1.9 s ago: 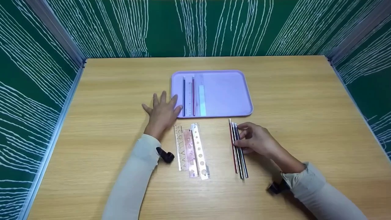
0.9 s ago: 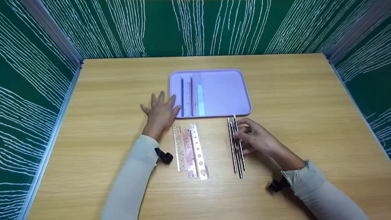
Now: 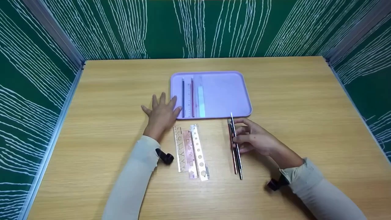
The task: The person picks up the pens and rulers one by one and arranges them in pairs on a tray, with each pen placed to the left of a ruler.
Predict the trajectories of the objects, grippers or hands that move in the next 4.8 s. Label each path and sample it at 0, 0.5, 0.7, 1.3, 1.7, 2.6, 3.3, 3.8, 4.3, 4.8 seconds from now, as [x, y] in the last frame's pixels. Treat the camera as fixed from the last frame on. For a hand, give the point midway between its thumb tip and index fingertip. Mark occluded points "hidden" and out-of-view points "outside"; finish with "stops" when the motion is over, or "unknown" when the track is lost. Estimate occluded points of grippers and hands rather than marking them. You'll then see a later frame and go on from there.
dark blue striped pencil: [236, 140] [233, 133] [232, 130] [229, 124] [228, 121] [220, 110] [215, 105] [212, 101] [210, 99] [208, 97]
right hand: [240, 130] [238, 123] [237, 121] [233, 115] [232, 111] [225, 101] [221, 96] [218, 93] [215, 90] [213, 87]

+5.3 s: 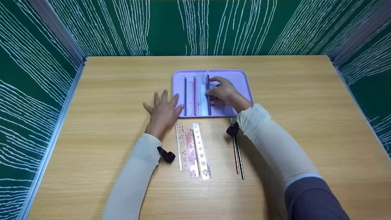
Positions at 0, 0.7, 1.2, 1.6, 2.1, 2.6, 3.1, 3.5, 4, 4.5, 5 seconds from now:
right hand: [215, 85] [214, 89] [214, 90] [215, 90] [218, 90] [216, 98] [213, 111] [211, 119] [208, 126] [206, 131] [206, 133]

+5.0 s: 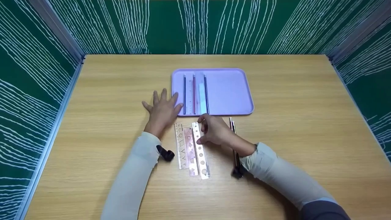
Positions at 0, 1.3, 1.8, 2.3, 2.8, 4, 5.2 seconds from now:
clear ruler with circle cutouts: [200, 150] [206, 146] [208, 142] [210, 137] [212, 131] [217, 110] [212, 95]
right hand: [205, 132] [211, 126] [214, 122] [216, 121] [220, 114] [225, 94] [222, 82]

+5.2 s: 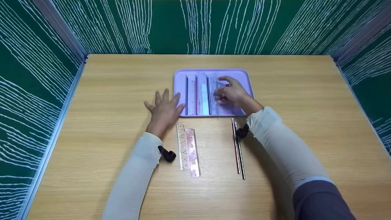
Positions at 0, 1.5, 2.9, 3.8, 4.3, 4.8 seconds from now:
right hand: [225, 83] [223, 87] [233, 92] [241, 108] [242, 117] [241, 127]

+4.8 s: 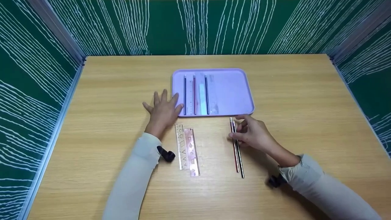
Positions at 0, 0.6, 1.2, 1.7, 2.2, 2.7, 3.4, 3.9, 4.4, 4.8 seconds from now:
dark green striped pencil: [238, 150] [238, 150] [238, 150] [239, 150] [241, 149] [240, 145] [238, 131] [235, 123] [233, 116] [231, 111]
right hand: [239, 126] [240, 134] [241, 136] [242, 136] [244, 134] [242, 133] [241, 119] [239, 111] [238, 106] [236, 99]

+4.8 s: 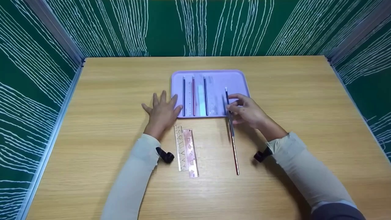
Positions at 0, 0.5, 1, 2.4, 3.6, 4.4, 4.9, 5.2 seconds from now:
dark green striped pencil: [230, 112] [227, 104] [225, 99] [219, 95] stops
right hand: [234, 101] [232, 94] [230, 89] [226, 84] [224, 86] [220, 92] [212, 107] [208, 116]

